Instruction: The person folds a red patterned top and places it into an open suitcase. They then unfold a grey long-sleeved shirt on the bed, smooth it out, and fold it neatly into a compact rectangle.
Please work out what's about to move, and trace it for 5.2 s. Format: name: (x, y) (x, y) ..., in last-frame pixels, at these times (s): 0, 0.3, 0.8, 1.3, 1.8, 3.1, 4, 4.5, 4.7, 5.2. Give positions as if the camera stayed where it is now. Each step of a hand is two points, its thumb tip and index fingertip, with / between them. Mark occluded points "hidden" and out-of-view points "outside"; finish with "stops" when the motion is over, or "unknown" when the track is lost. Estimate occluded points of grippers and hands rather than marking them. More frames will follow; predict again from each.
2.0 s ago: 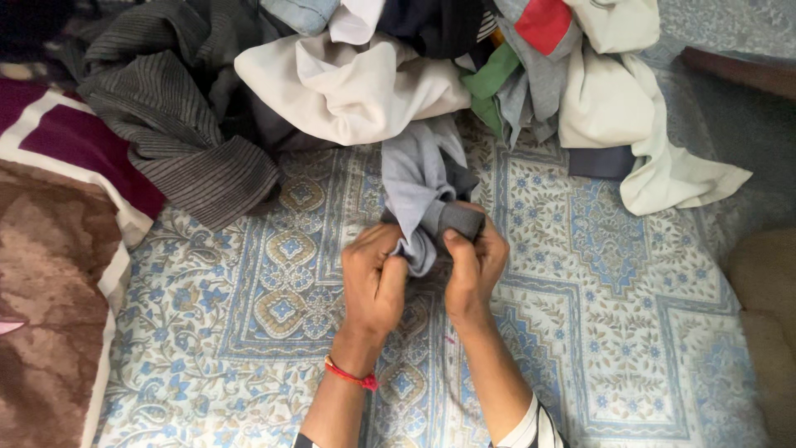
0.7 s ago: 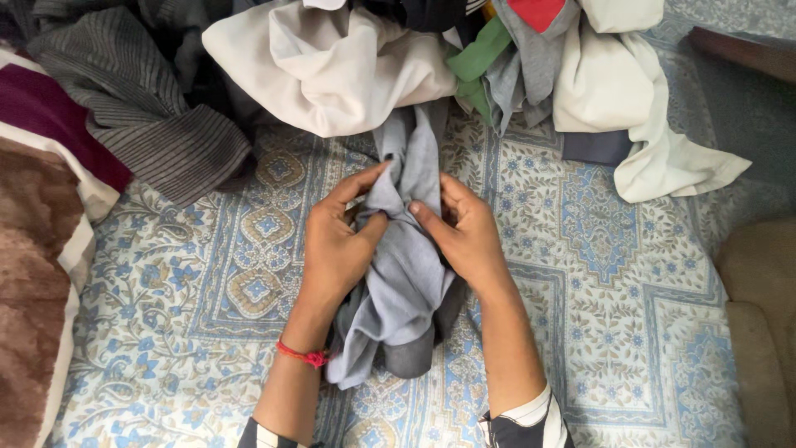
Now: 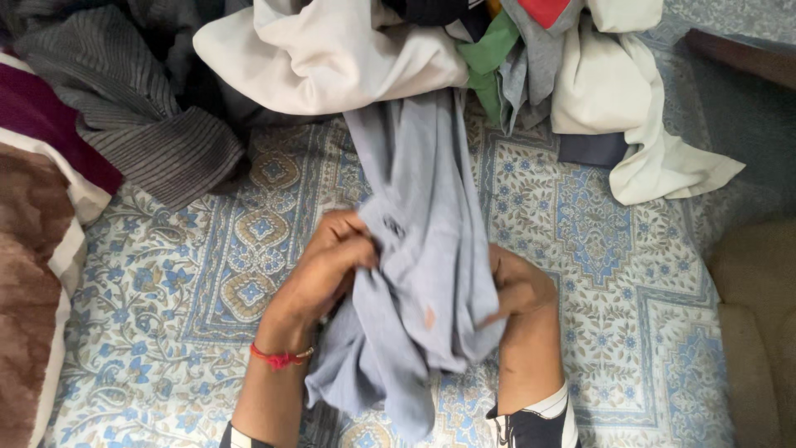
grey polo shirt with dark collar: (417, 255) (424, 278) (395, 242) (408, 313) (427, 301) (479, 387) outside (383, 383) stops
left hand: (379, 259)/(394, 253) (365, 326)/(374, 330) (370, 209)/(362, 181) (395, 413)/(391, 374) (425, 295)/(439, 282) outside/(228, 358) outside/(213, 439) outside outside outside
right hand: (476, 316)/(451, 305) (497, 277)/(456, 274) (462, 172)/(484, 154) (487, 340)/(463, 333) (442, 228)/(410, 226) (578, 434)/(615, 352) outside/(285, 345) outside/(347, 445) outside/(342, 431) outside/(362, 440)

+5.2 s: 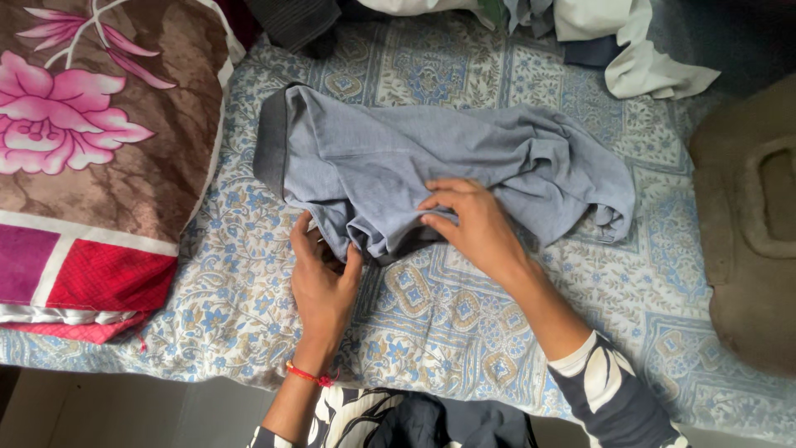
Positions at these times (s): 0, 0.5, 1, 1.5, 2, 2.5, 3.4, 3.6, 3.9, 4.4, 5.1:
grey polo shirt with dark collar: (442, 162) (427, 149) (435, 145) (422, 173) (422, 184) (362, 176) (350, 172) (360, 170) (370, 180) (383, 179) (384, 189)
left hand: (354, 245)/(305, 213) (356, 248)/(306, 214) (383, 252)/(345, 214) (349, 275)/(339, 272) (332, 240)/(288, 222) (241, 233)/(238, 222) (380, 320)/(380, 278) (390, 342)/(387, 334) (399, 346)/(390, 312) (387, 335)/(362, 317) (428, 319)/(425, 279)
right hand: (423, 217)/(422, 203) (437, 123)/(466, 56) (447, 243)/(456, 204) (447, 301)/(465, 298) (320, 107)/(309, 64) (277, 38)/(270, 20) (508, 241)/(510, 231) (539, 256)/(541, 239) (566, 222)/(610, 196) (665, 120)/(679, 108) (592, 231)/(592, 224)

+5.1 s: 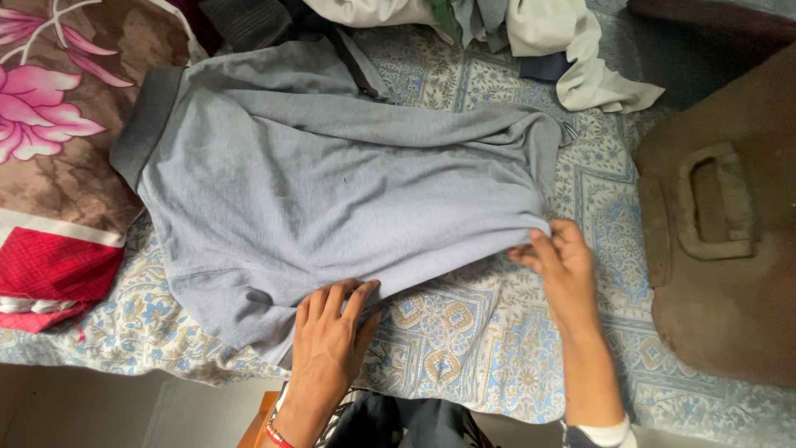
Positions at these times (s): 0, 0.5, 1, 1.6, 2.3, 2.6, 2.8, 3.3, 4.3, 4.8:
grey polo shirt with dark collar: (336, 193) (338, 198) (342, 196) (335, 200) (345, 204) (343, 207) (343, 211) (336, 217) (350, 205) (343, 208)
left hand: (374, 318)/(371, 280) (355, 331)/(346, 310) (408, 307)/(402, 267) (407, 310)/(398, 272) (397, 323)/(397, 284) (322, 350)/(318, 307) (272, 362)/(285, 332) (214, 362)/(222, 346) (411, 214)/(408, 187) (441, 201)/(436, 170)
right hand: (535, 234)/(536, 228) (526, 320)/(539, 293) (521, 268)/(525, 246) (504, 239)/(493, 220) (600, 311)/(612, 294) (519, 306)/(522, 295) (478, 307)/(480, 293) (343, 360)/(338, 340) (415, 300)/(409, 283) (555, 161)/(556, 150)

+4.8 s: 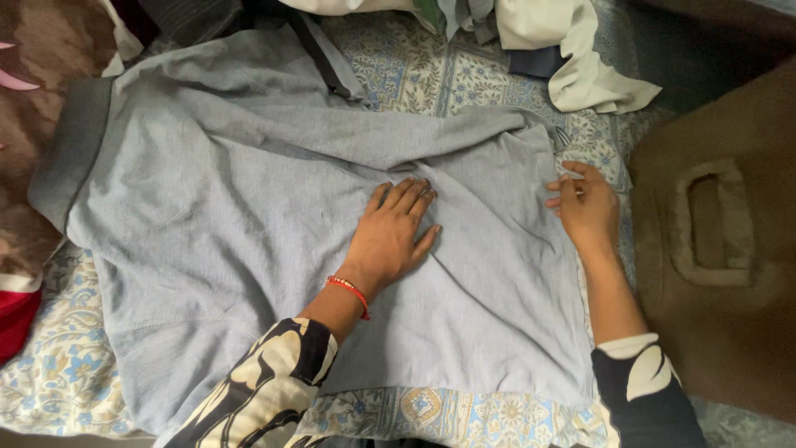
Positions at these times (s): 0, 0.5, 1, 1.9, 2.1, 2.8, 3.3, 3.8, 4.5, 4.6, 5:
grey polo shirt with dark collar: (323, 230) (327, 233) (325, 232) (321, 234) (336, 230) (310, 215) (317, 207) (326, 216) stops
left hand: (436, 228)/(430, 191) (439, 227)/(431, 187) (435, 227)/(428, 188) (330, 159)/(326, 121) (291, 137)/(283, 96) (271, 112)/(257, 76) (267, 115)/(256, 83) stops
right hand: (564, 179)/(563, 165) (582, 90)/(593, 82) (539, 149)/(571, 156) (352, 77)/(367, 65) (337, 71)/(371, 59) unknown

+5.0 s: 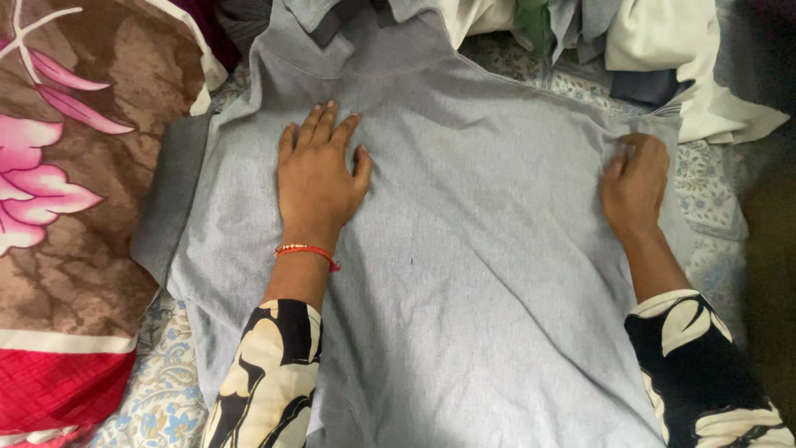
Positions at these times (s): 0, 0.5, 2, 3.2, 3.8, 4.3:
grey polo shirt with dark collar: (413, 246) (410, 248) (405, 246) (404, 262) (404, 309) (414, 330)
left hand: (361, 149)/(353, 115) (362, 151)/(355, 117) (512, 250)/(502, 202) (511, 281)/(508, 237) (500, 343)/(494, 301) (490, 343)/(482, 306)
right hand: (625, 152)/(633, 140) (652, 136)/(654, 129) (539, 163)/(559, 136) (634, 272)/(671, 254) (650, 321)/(670, 316) (652, 345)/(666, 348)

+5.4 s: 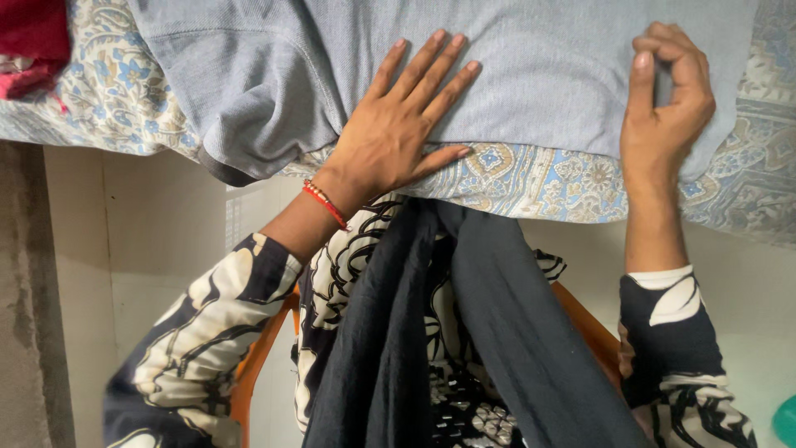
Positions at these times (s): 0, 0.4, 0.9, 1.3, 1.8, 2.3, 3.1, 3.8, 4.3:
grey polo shirt with dark collar: (435, 56) (439, 62) (441, 65) (446, 69) (443, 68) (435, 62) (426, 36) outside outside
left hand: (468, 143)/(471, 58) (442, 150)/(462, 91) (433, 145)/(457, 98) (433, 153)/(455, 100) (419, 153)/(461, 123) (450, 141)/(473, 104) (496, 102)/(498, 29) (348, 103)/(358, 55) (171, 109)/(148, 73)
right hand: (634, 60)/(639, 51) (537, 155)/(563, 118) (542, 159)/(559, 126) (583, 154)/(564, 124) (642, 179)/(628, 173) (614, 165)/(622, 145) (606, 80)/(667, 33) (575, 66)/(617, 27) (287, 185)/(239, 98)

